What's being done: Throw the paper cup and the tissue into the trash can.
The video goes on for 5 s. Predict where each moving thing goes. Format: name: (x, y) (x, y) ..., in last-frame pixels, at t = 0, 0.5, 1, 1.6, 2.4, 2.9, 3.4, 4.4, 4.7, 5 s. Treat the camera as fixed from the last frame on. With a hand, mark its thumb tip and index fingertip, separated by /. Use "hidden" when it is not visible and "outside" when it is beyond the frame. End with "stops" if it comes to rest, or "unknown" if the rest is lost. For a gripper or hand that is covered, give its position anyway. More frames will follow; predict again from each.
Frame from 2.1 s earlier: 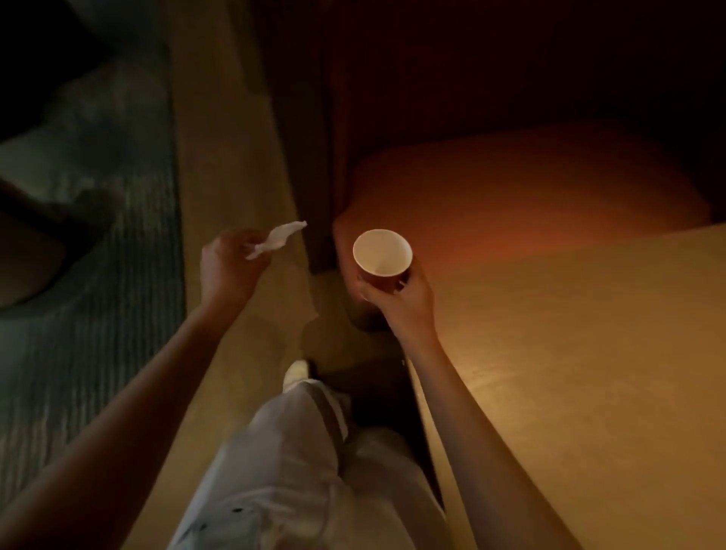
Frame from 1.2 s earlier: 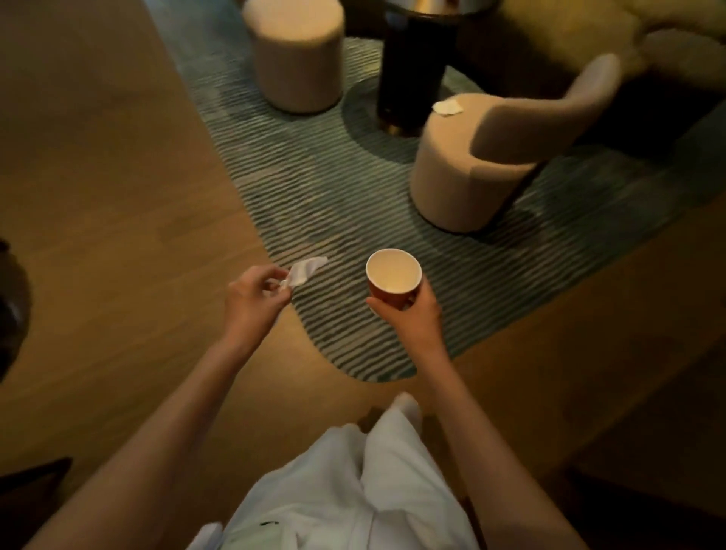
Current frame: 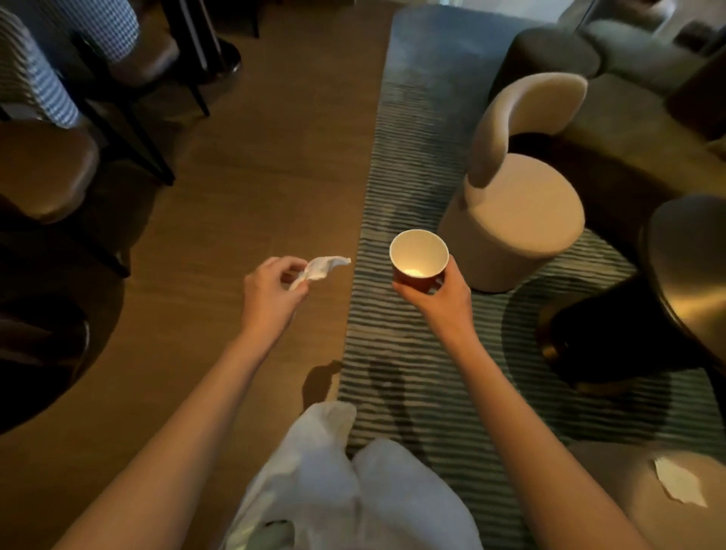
red paper cup: (419, 261) (451, 122) (435, 27) outside outside outside outside outside outside outside
white tissue: (321, 268) (373, 119) (377, 29) outside outside outside outside outside outside outside
left hand: (306, 287)/(309, 267) (372, 103)/(373, 91) (375, 6)/outside outside outside outside outside outside outside outside
right hand: (392, 285)/(425, 246) (434, 104)/(457, 86) (420, 5)/outside outside outside outside outside outside outside outside

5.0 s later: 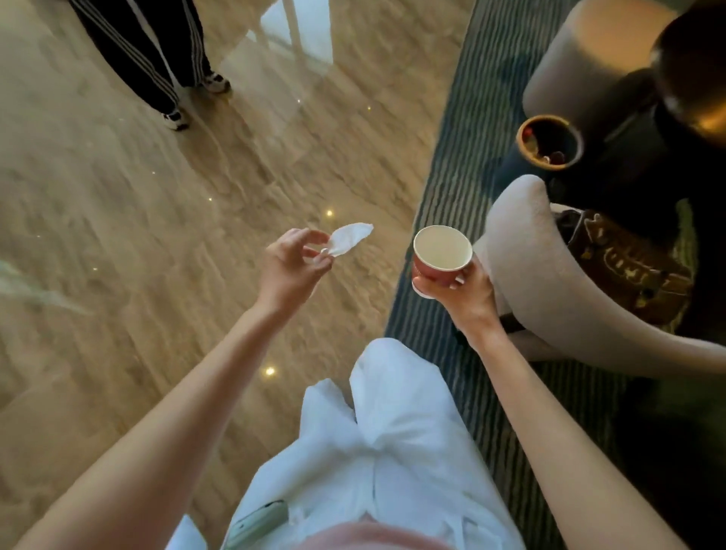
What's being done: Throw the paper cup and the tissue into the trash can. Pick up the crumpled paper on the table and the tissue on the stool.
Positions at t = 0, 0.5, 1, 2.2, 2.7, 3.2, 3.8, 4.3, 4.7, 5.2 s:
red paper cup: (440, 259) (498, 128) (547, 81) (546, 144) (541, 144) (541, 144) (541, 144) hidden hidden hidden
white tissue: (347, 238) (434, 94) (499, 54) (529, 145) (529, 145) (529, 145) (529, 145) hidden hidden hidden
left hand: (330, 258)/(332, 244) (424, 71)/(429, 60) (497, 20)/(501, 14) (547, 99)/(549, 97) (578, 30)/(578, 29) (562, 30)/(577, 33) (591, 207)/(617, 222) outside outside unknown
right hand: (413, 283)/(442, 243) (478, 105)/(503, 92) (533, 42)/(560, 32) (551, 113)/(570, 129) (594, 41)/(602, 47) (570, 74)/(577, 88) (545, 269)/(555, 298) outside outside unknown

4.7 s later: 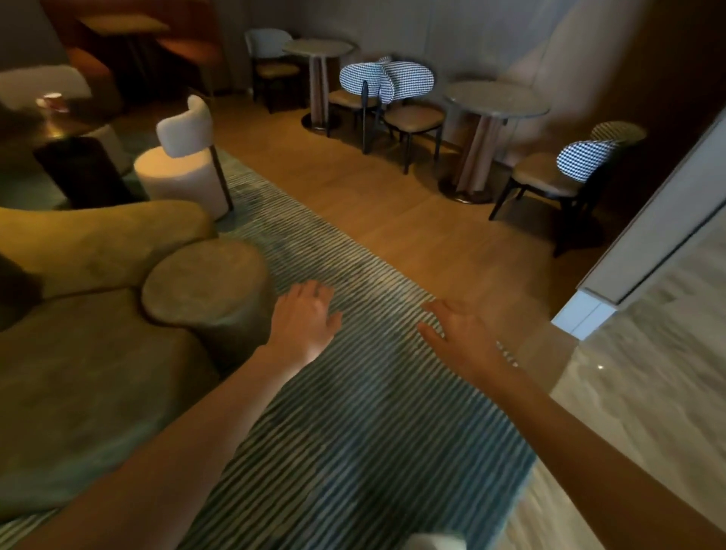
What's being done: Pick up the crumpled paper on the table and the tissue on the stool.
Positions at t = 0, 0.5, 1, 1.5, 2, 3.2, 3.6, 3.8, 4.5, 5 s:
left hand: (340, 310)/(330, 289) (337, 149)/(327, 144) (289, 85)/(281, 83) (309, 55)/(302, 52) (268, 56)/(260, 55) (165, 55)/(157, 56) (129, 58)/(120, 60) (107, 59)/(99, 62) (50, 76)/(40, 78) (49, 99)/(40, 101)
right hand: (422, 326)/(426, 307) (377, 144)/(380, 138) (320, 81)/(321, 77) (334, 54)/(336, 52) (287, 54)/(288, 54) (174, 45)/(170, 46) (136, 49)/(131, 51) (112, 51)/(107, 53) (51, 70)/(45, 72) (58, 83)/(52, 85)

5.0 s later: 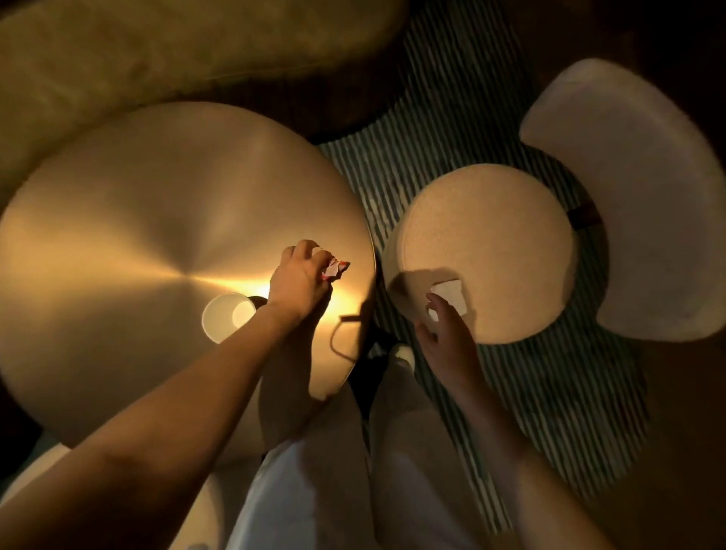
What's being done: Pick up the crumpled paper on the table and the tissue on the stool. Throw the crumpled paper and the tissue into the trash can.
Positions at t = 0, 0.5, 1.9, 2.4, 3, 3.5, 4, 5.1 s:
crumpled red and white paper: (334, 269) (436, 275) (386, 427) outside outside outside outside hidden
white tissue: (449, 298) (445, 301) (417, 317) outside outside outside outside outside
left hand: (325, 282)/(326, 254) (435, 289)/(436, 257) (392, 442)/(374, 407) outside outside outside outside unknown
right hand: (416, 320)/(427, 292) (470, 314)/(488, 291) (439, 359)/(433, 341) outside outside outside outside unknown

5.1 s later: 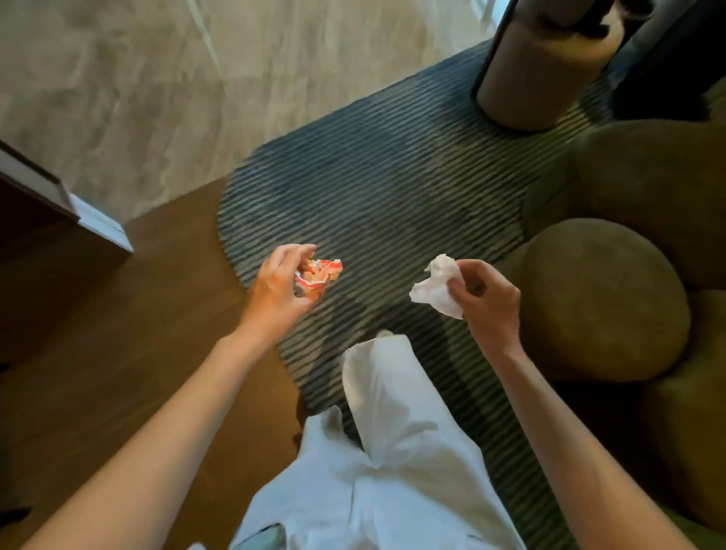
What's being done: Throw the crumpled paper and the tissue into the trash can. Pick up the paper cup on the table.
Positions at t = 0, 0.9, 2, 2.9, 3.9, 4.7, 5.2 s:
crumpled red and white paper: (318, 273) outside outside outside outside outside outside
white tissue: (439, 287) (439, 19) outside outside outside outside outside
left hand: (321, 290)/(315, 247) outside outside outside outside outside outside
right hand: (448, 277)/(452, 266) outside outside outside outside outside outside

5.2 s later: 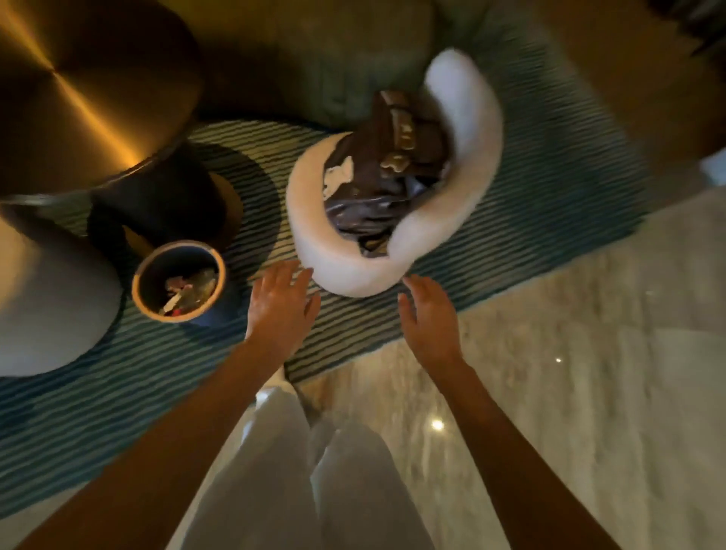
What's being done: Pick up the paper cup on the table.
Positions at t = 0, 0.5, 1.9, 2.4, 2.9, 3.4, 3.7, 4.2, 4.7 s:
left hand: (313, 296)/(306, 274) (548, 123)/(539, 104) outside outside outside outside outside outside outside
right hand: (404, 298)/(408, 285) (631, 162)/(628, 152) outside outside outside outside outside outside outside

